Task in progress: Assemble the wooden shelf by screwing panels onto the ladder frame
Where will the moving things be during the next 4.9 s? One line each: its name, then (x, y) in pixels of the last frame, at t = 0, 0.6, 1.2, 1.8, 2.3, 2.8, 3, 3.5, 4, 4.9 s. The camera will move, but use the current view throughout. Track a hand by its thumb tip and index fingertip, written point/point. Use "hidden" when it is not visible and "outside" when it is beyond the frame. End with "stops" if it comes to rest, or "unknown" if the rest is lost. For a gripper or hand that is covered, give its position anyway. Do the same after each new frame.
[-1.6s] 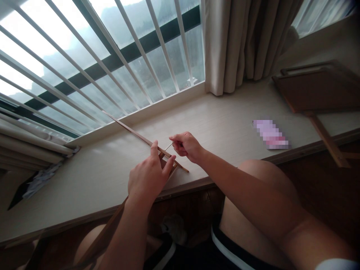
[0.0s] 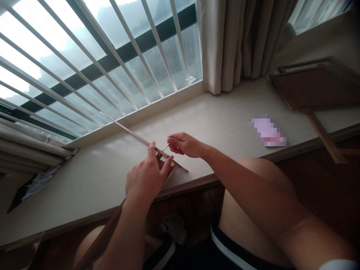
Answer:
wooden ladder frame with attached shelf panel: (159, 154) (158, 154) (158, 155) (158, 154) (158, 154) (158, 155) (158, 154) (160, 164) (156, 172) (143, 173)
small metal hex key: (166, 146) (166, 147) (167, 147) (166, 147) (167, 146) (168, 141) (175, 143) hidden hidden hidden
left hand: (170, 158)/(153, 143) (170, 158)/(154, 143) (170, 158)/(155, 143) (171, 157)/(154, 143) (171, 157)/(155, 143) (171, 157)/(155, 143) (172, 157)/(155, 141) (163, 159)/(157, 141) (161, 158)/(158, 147) (134, 161)/(135, 160)
right hand: (167, 140)/(174, 149) (169, 139)/(170, 150) (167, 138)/(173, 152) (167, 140)/(171, 149) (167, 136)/(175, 150) (171, 133)/(174, 145) (175, 139)/(169, 142) (175, 156)/(169, 157) (173, 170)/(171, 167) (169, 167)/(167, 163)

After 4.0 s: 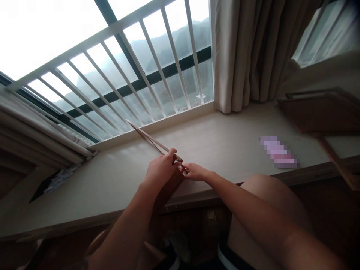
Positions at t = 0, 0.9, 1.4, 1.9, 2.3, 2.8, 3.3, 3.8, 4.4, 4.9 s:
wooden ladder frame with attached shelf panel: (172, 176) (164, 174) (152, 177) (142, 178) (135, 183) (139, 184) (142, 181) (141, 181) (130, 186) (116, 207)
left hand: (179, 164)/(176, 154) (160, 163)/(160, 162) (134, 171)/(136, 167) (103, 178)/(105, 173) (91, 187)/(93, 182) (97, 188)/(100, 183) (107, 181)/(107, 176) (112, 177)/(114, 171) (98, 179)/(105, 171) (32, 205)/(45, 188)
right hand: (185, 178)/(183, 175) (183, 174)/(181, 170) (175, 171)/(176, 167) (176, 160)/(173, 171) (160, 175)/(161, 169) (162, 173)/(167, 173) (169, 174)/(174, 172) (170, 178)/(169, 169) (165, 197)/(160, 185) (165, 178)/(156, 172)

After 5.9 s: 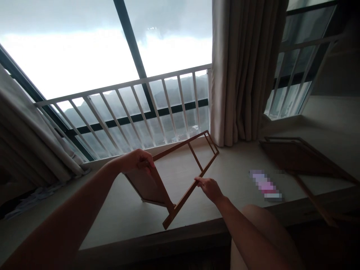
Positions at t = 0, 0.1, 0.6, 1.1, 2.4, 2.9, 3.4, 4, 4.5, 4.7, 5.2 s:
wooden ladder frame with attached shelf panel: (162, 187) (163, 188) (171, 196) (170, 191) (172, 189) (172, 189) (172, 189) (172, 189) (172, 189) (171, 186) (177, 205)
small metal screw: hidden hidden hidden hidden hidden hidden hidden (183, 226) (180, 224) (183, 220) (188, 243)
left hand: (150, 171)/(154, 168) (153, 171)/(156, 170) (163, 190)/(173, 188) (155, 188)/(174, 180) outside outside outside (179, 225)/(182, 226) (177, 223)/(179, 228) (172, 220)/(169, 216) (178, 246)/(177, 247)
right hand: (198, 183)/(194, 179) (198, 184)/(195, 179) (202, 186)/(200, 185) (197, 188)/(198, 185) unknown

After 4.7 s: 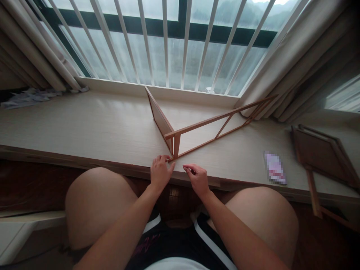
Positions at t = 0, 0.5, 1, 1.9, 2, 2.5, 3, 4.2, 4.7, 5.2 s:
wooden ladder frame with attached shelf panel: (180, 134) (183, 154) (184, 156) (185, 156) (185, 156) (185, 157) (186, 158) stops
small metal screw: (184, 167) (184, 185) (186, 194) (181, 188) stops
left hand: (174, 163)/(172, 160) (176, 185)/(175, 185) (180, 185)/(180, 179) (177, 182)/(181, 184) (177, 181)/(180, 184) (178, 182)/(179, 181) (179, 183)/(179, 183) (182, 193)/(182, 199) (188, 201)/(185, 201) (187, 199)/(185, 198)
right hand: (186, 168)/(183, 167) (189, 187)/(187, 184) (190, 195)/(188, 192) (184, 190)/(183, 188) (184, 190)/(183, 187) (182, 188)/(182, 184) (183, 188)/(183, 186) (202, 184)/(193, 187) (194, 186)/(192, 187) (194, 202)/(193, 203)

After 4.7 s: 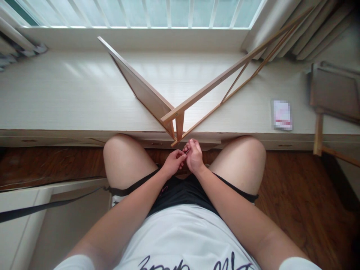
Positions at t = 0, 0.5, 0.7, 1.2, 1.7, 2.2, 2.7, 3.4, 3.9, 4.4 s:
small metal hex key: hidden (188, 156) (186, 153) (184, 152) (184, 150) (182, 150) stops
left hand: (187, 156)/(184, 157) (185, 154)/(183, 154) (183, 150)/(183, 151) (182, 149)/(183, 149) (181, 147)/(182, 147) stops
right hand: (192, 141)/(190, 143) (192, 156)/(192, 158) (190, 155)/(188, 156) (187, 155)/(185, 155) (187, 152)/(185, 154) (186, 151)/(183, 155) (186, 151)/(185, 153) (184, 153)/(183, 153) stops

